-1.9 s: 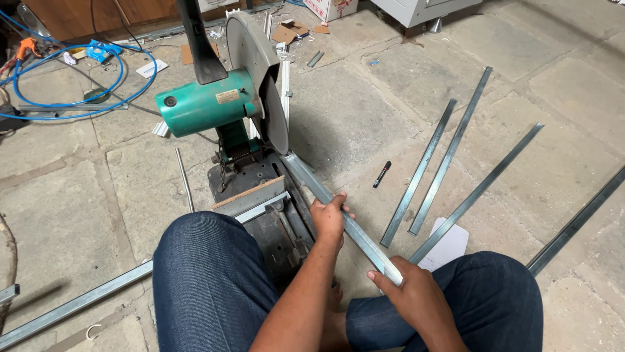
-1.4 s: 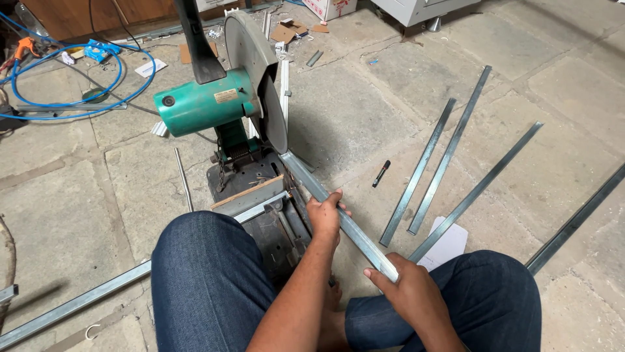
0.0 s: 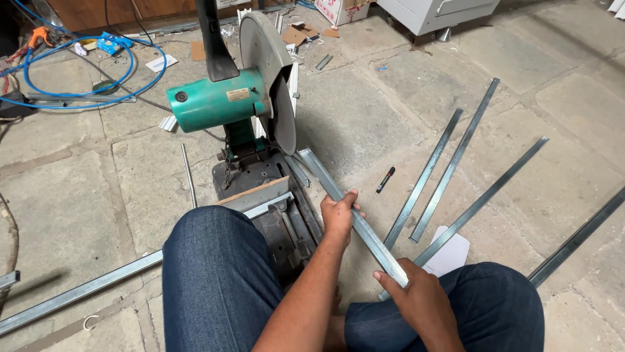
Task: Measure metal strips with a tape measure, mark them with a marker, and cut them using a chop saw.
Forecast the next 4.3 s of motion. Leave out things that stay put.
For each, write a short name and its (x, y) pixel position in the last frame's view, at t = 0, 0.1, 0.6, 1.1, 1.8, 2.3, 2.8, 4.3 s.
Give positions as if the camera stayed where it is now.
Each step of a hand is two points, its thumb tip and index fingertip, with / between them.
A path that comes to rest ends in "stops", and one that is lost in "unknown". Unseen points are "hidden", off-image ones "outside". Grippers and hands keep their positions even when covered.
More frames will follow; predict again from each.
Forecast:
long galvanized metal strip: (392, 268) (392, 268) (399, 269) (453, 236) (463, 171) (459, 152) (460, 181) (452, 177)
left hand: (355, 190)/(350, 194) (355, 191)/(350, 194) (352, 190)/(351, 190) (375, 176)/(376, 182) (371, 148)/(369, 155) (372, 145)/(368, 153) (377, 167)/(372, 172) (369, 158)/(367, 162)
right hand: (376, 273)/(389, 277) (376, 273)/(389, 279) (381, 270)/(389, 276) (441, 234)/(447, 237) (436, 170)/(448, 174) (434, 157)/(447, 159) (441, 183)/(450, 184) (429, 186)/(449, 177)

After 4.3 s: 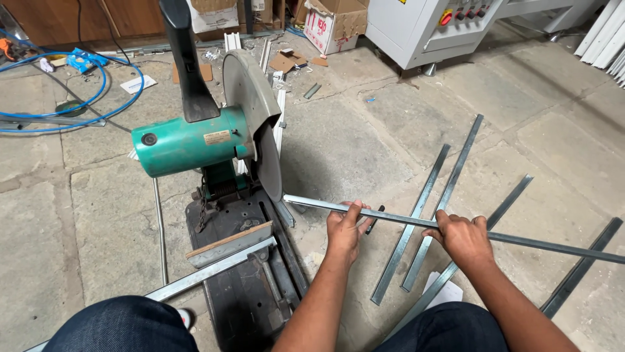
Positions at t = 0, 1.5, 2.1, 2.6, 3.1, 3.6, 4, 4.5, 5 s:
long galvanized metal strip: (449, 228) (450, 224) (455, 227) (483, 284) (439, 329) (417, 315) (400, 302) (434, 287) (423, 292)
left hand: (358, 202)/(355, 205) (355, 202)/(351, 204) (359, 200)/(357, 203) (394, 218)/(385, 222) (376, 237)/(373, 245) (352, 223)/(353, 236) (333, 214)/(339, 228) (338, 210)/(347, 220) (338, 214)/(346, 227)
right hand: (423, 234)/(444, 224) (420, 232)/(442, 224) (424, 234)/(446, 226) (478, 303)/(493, 289) (453, 349)/outside (424, 330)/(428, 329) (397, 317)/(404, 303) (418, 297)/(426, 275) (419, 301)/(424, 288)

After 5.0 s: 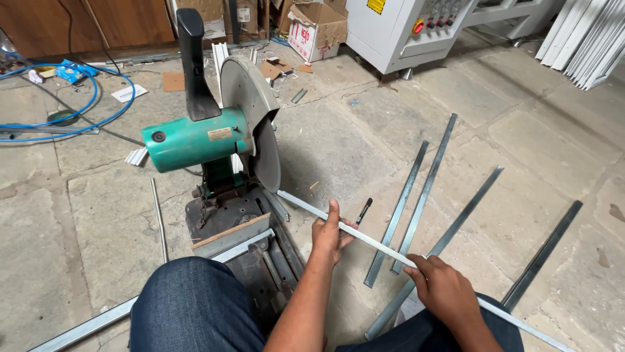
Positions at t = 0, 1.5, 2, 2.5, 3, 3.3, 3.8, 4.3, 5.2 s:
long galvanized metal strip: (410, 263) (401, 262) (388, 286) (371, 291) (369, 292) (370, 290) (374, 293) (375, 281) (357, 268)
left hand: (333, 202)/(341, 214) (335, 207)/(339, 215) (343, 212)/(322, 227) (323, 217)/(315, 224) (321, 215)/(313, 220) (322, 216)/(312, 220) (326, 214)/(318, 221) (319, 221)/(326, 225) (305, 212)/(309, 216)
right hand: (406, 269)/(411, 260) (403, 280)/(408, 280) (395, 281)/(396, 309) (371, 279)/(371, 307) (369, 278)/(369, 306) (369, 277)/(369, 306) (379, 280)/(365, 301) (372, 294)/(385, 283) (348, 273)/(361, 265)

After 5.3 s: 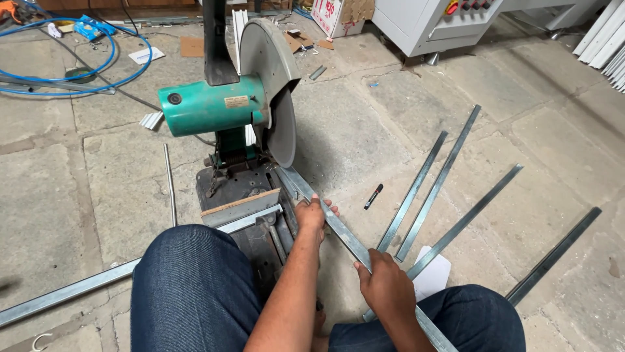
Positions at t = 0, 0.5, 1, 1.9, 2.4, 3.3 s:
long galvanized metal strip: (364, 258) (361, 257) (359, 257) (380, 246) (389, 259) (475, 275)
left hand: (315, 194)/(318, 197) (312, 195)/(316, 200) (310, 196)/(314, 200) (346, 196)/(360, 202) (350, 195)/(362, 200) (536, 267)/(537, 241)
right hand: (357, 264)/(371, 256) (354, 263)/(369, 255) (352, 264)/(368, 256) (375, 252)/(388, 242) outside (442, 238)/(444, 242)

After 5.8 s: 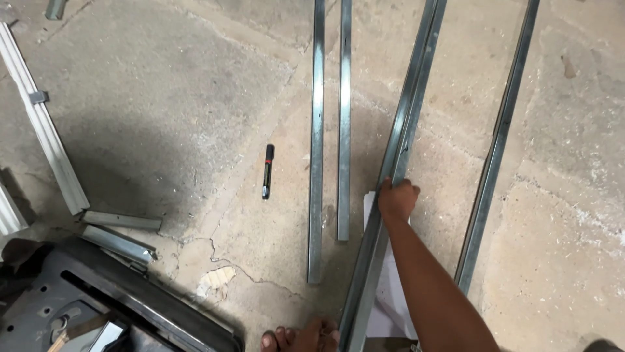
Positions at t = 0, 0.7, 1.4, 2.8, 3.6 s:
long galvanized metal strip: (398, 161) (396, 178) (399, 201) (379, 174) (501, 129)
left hand: outside/(316, 336) outside/(336, 340) (355, 351)/(348, 339) outside outside
right hand: (387, 180)/(399, 187) (388, 195)/(397, 202) (363, 274)/(387, 276) (342, 279)/(371, 272) outside

